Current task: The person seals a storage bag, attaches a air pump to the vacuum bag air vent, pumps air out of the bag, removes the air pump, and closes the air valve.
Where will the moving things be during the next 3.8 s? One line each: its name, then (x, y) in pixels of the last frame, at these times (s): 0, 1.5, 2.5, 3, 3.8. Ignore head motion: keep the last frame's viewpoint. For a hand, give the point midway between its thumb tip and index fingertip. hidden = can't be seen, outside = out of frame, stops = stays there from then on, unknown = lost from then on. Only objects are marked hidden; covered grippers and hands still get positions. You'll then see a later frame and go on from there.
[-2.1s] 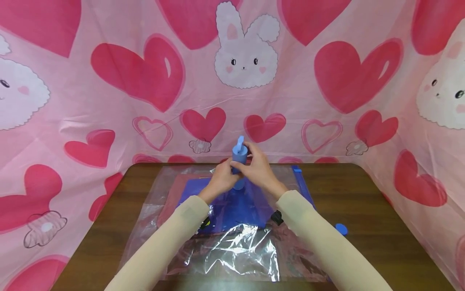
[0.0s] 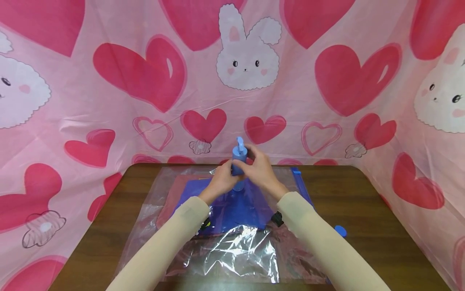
right hand: (236, 154) (237, 155) (237, 143) (234, 143) (238, 135)

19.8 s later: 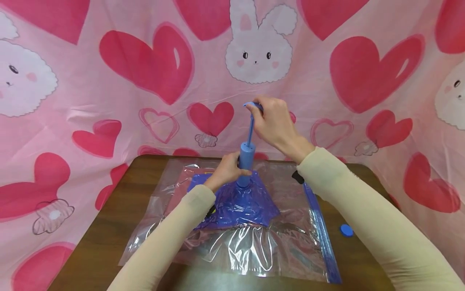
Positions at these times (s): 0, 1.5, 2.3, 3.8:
right hand: (249, 107) (245, 120) (242, 139) (242, 151)

